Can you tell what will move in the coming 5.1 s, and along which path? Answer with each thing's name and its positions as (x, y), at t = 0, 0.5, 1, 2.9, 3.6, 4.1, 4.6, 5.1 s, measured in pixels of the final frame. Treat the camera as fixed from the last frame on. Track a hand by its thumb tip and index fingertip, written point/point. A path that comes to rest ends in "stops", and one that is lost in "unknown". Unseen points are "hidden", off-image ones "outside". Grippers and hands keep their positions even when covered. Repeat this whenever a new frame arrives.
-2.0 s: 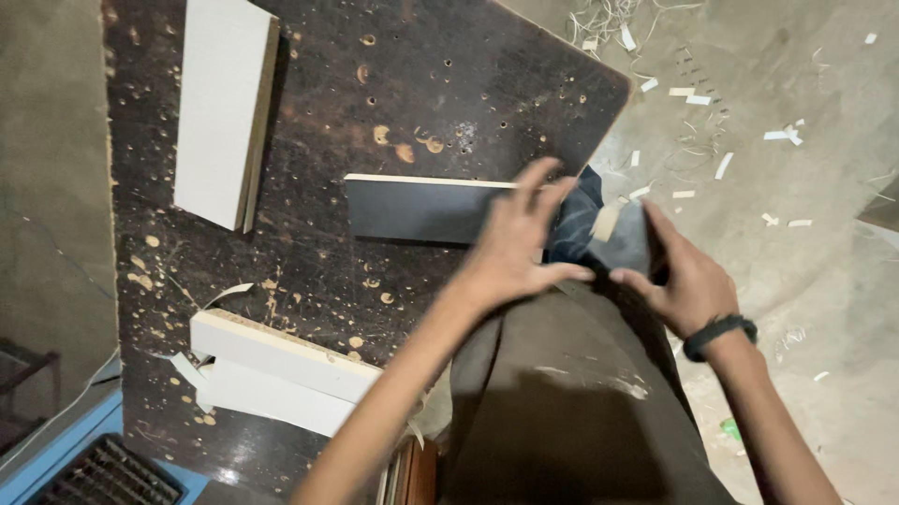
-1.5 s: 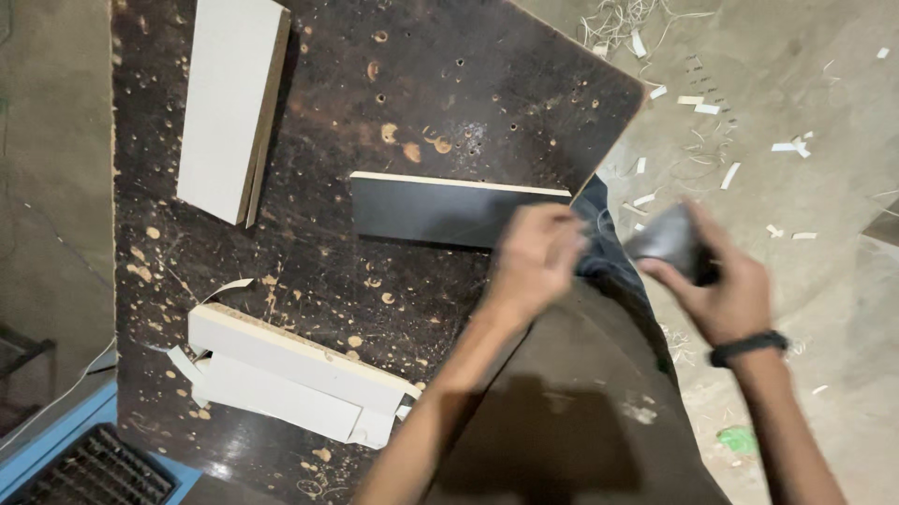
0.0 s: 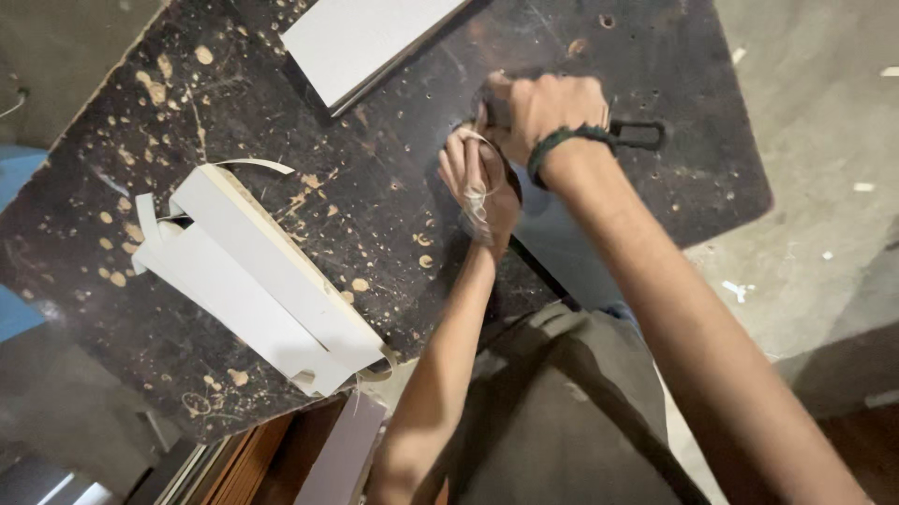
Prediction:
metal scraper with black handle: (576, 126) (753, 361) (700, 341) hidden (698, 316) (716, 295) (770, 283) (720, 252)
short grey and white laminated board: (555, 231) (567, 225) (566, 236) outside stops
short grey and white laminated board: (236, 309) (236, 309) (236, 309) (207, 308) (599, 181) (598, 197) (600, 192) (598, 180)
left hand: (491, 140)/(484, 117) (559, 173)/(532, 120) (533, 272)/(584, 207) (223, 339)/(199, 335) (672, 197)/(699, 147) (671, 190)/(711, 128) (644, 143)/(656, 112) (527, 89)/(523, 74)
right hand: (495, 140)/(507, 85) (740, 330)/(776, 319) (685, 336)/(735, 305) (759, 289)/(774, 276) (738, 285)/(690, 312) (719, 241)/(697, 269) (755, 299)/(806, 251) (706, 254)/(743, 216)

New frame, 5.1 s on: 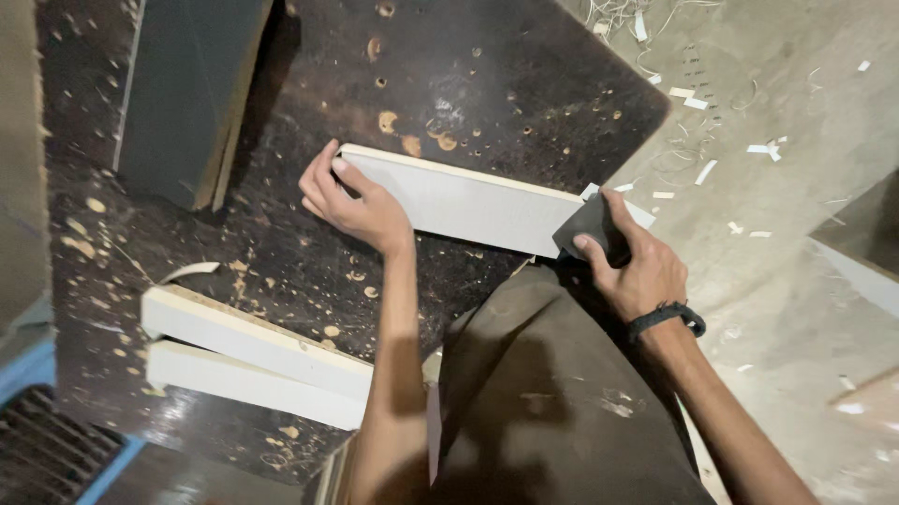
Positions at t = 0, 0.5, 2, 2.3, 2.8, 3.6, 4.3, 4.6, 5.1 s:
metal scraper with black handle: (597, 236) (405, 174) (631, 288) (635, 285) (627, 285) (666, 229) (677, 252) (682, 264) (660, 286)
short grey and white laminated board: (461, 203) (438, 224) (487, 217) (486, 215) (482, 216) (488, 206) (507, 191) (492, 196) (510, 219)
left hand: (338, 162)/(334, 148) (343, 177)/(328, 145) (519, 271)/(534, 184) (513, 266)/(534, 189) (503, 258)/(540, 191) (511, 252)/(534, 183) (576, 249)/(578, 163) (598, 226)/(612, 204) (612, 221)/(634, 200)
right hand: (582, 242)/(609, 191) (394, 191)/(374, 129) (638, 232)/(604, 273) (650, 236)/(607, 277) (654, 231)/(608, 270) (687, 187)/(648, 215) (647, 268)/(702, 226) (670, 248)/(677, 268) (683, 249)/(638, 272)

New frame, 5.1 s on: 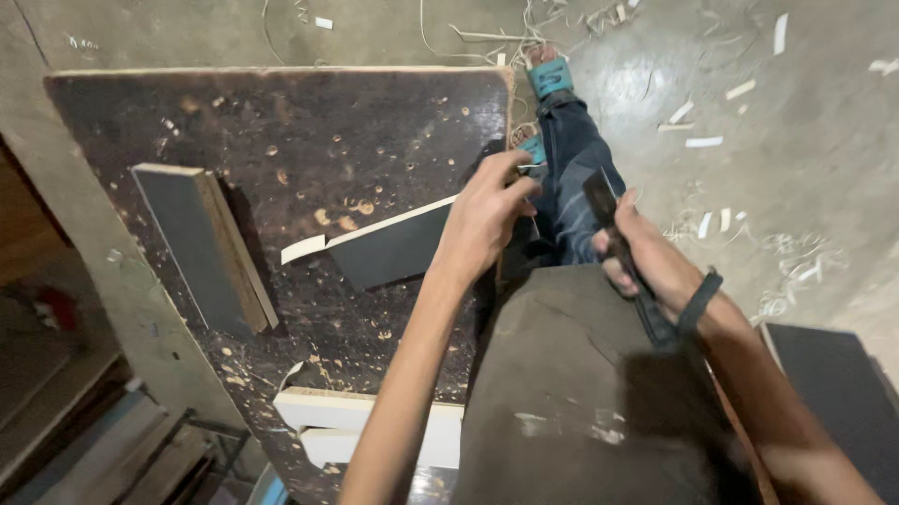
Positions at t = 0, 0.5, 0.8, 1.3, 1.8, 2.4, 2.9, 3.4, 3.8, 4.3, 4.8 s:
metal scraper with black handle: (622, 245) (524, 258) (539, 248) (544, 208) (525, 253) (600, 235) (638, 246) (538, 235) (536, 233) (344, 228) (317, 224)
short grey and white laminated board: (419, 241) (405, 263) (412, 263) (412, 258) (412, 271) (425, 265) (414, 257) (430, 236) (425, 237) (422, 227) (403, 257)
left hand: (518, 209)/(525, 184) (468, 199)/(407, 166) (473, 202)/(421, 163) (477, 202)/(425, 163) (476, 207)/(433, 168) (522, 220)/(491, 188) (512, 204)/(504, 202) (326, 224)/(312, 214) (297, 231)/(297, 221) (295, 249)/(300, 231) (297, 248)/(301, 229)
right hand: (623, 203)/(602, 237) (539, 265)/(529, 243) (555, 230)/(544, 255) (553, 218)/(543, 231) (539, 247)/(528, 240) (584, 238)/(609, 197) (603, 241)/(622, 254) (522, 243)/(539, 187) (522, 244)/(528, 193) (343, 234)/(326, 211) (328, 240)/(316, 204)

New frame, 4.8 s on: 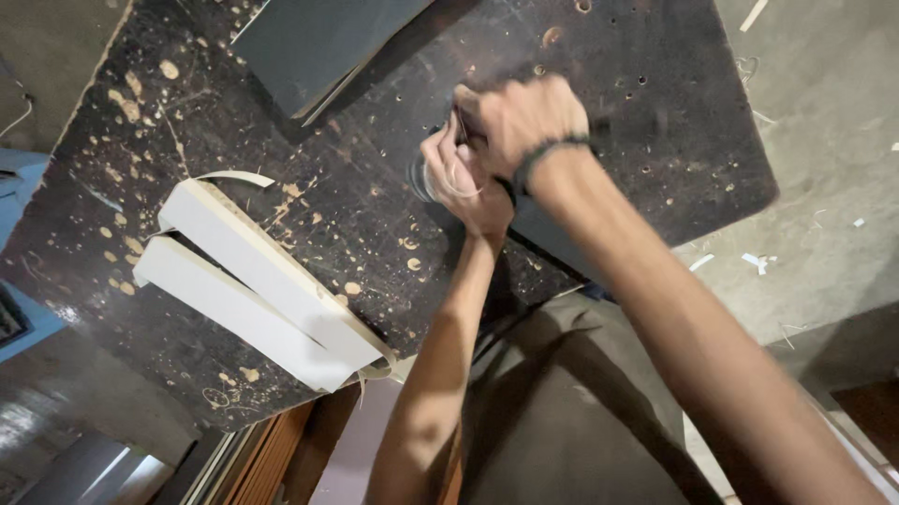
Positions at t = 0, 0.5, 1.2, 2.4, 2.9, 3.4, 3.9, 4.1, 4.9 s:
metal scraper with black handle: (473, 126) (775, 285) (746, 343) hidden hidden hidden (716, 369) (706, 357) (728, 366)
short grey and white laminated board: (541, 224) (571, 218) (568, 215) (294, 39) stops
long grey and white laminated board: (270, 274) (270, 274) (270, 274) (270, 274) (246, 365) (253, 408) (186, 486) (228, 438) (522, 278)
left hand: (470, 142)/(468, 121) (460, 125)/(453, 125) (549, 255)/(594, 185) (275, 357)/(248, 390) (282, 327)/(235, 357) (273, 351)/(244, 353) (194, 425)/(232, 372) (226, 387)/(253, 359) (518, 277)/(536, 233)
right hand: (478, 152)/(487, 105) (719, 262)/(812, 261) (704, 332)/(762, 337) unknown

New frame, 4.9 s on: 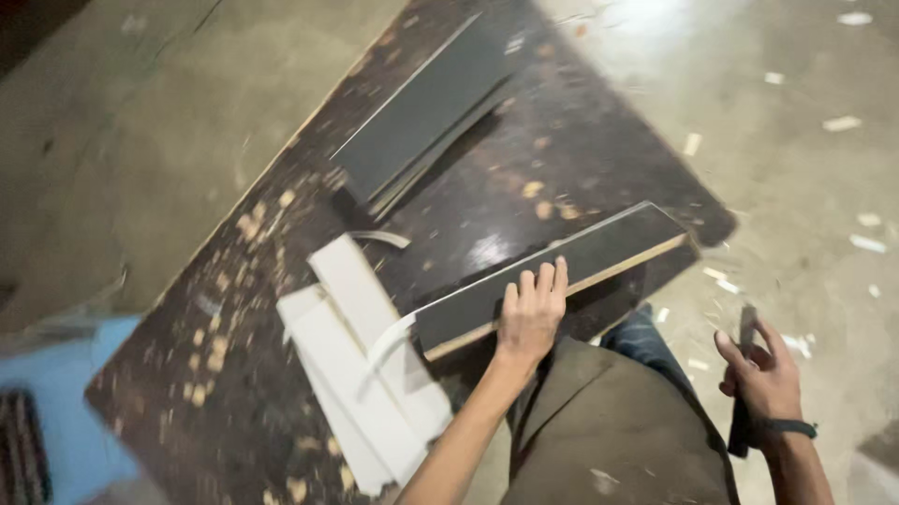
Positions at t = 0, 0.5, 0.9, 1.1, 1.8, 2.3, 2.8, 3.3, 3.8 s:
metal scraper with black handle: (743, 379) (702, 333) (674, 315) (669, 309) (727, 300) (712, 310) (706, 275) (684, 267) (688, 231)
long grey and white laminated board: (548, 281) (568, 286) (565, 304) (562, 297) (549, 279) (549, 283) (554, 279) (558, 280) (541, 283)
left hand: (544, 288)/(554, 249) (644, 267)/(630, 220) (656, 220)/(645, 223) (653, 222)/(643, 221) (643, 206)/(644, 195) (647, 203)/(651, 189) (645, 206)/(657, 191) (644, 207)/(658, 189) (642, 217)/(651, 202)
right hand: (724, 338)/(746, 320) (741, 303)/(692, 325) (691, 281)/(663, 305) (687, 278)/(661, 303) (701, 311)/(749, 273) (705, 316)/(721, 282) (698, 270)/(730, 236) (670, 262)/(691, 227) (668, 241)/(672, 205)

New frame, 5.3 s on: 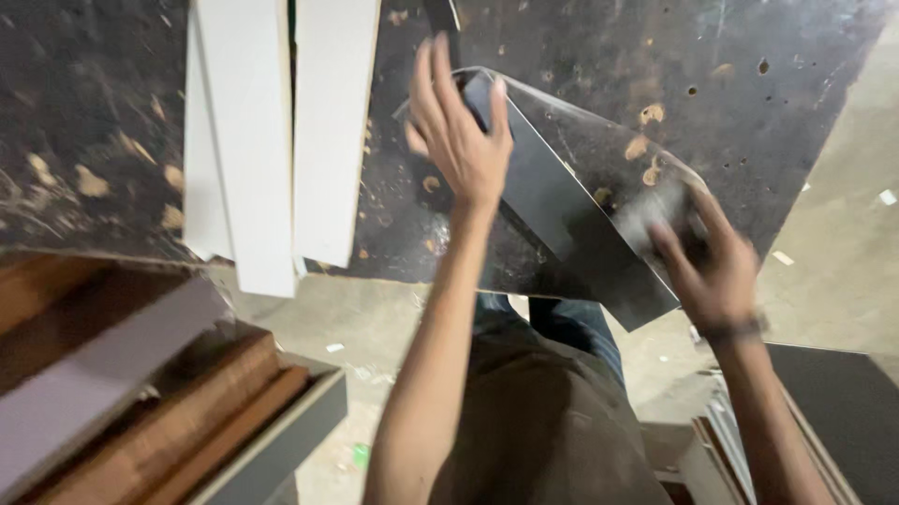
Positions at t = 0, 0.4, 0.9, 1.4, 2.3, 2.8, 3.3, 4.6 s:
metal scraper with black handle: (667, 227) (749, 411) (792, 452) (732, 406) (775, 387) (749, 367) (693, 262) (791, 267)
long grey and white laminated board: (562, 208) (644, 197) (716, 241) (667, 249) (702, 229) (643, 219) (660, 205) (685, 179)
left hand: (507, 88)/(439, 56) (703, 190)/(588, 148) (700, 279)/(755, 284) (661, 318)/(736, 257) (748, 298)/(784, 259) (620, 61)/(626, 39) (620, 86)/(634, 57) (847, 216)/(838, 213)
right hand: (651, 231)/(685, 191) (757, 401)/(776, 388) (845, 460)/(778, 430) (774, 374)/(713, 387) (751, 392)/(793, 367) (734, 361)/(776, 337) (670, 266)/(687, 214) (772, 257)/(825, 228)

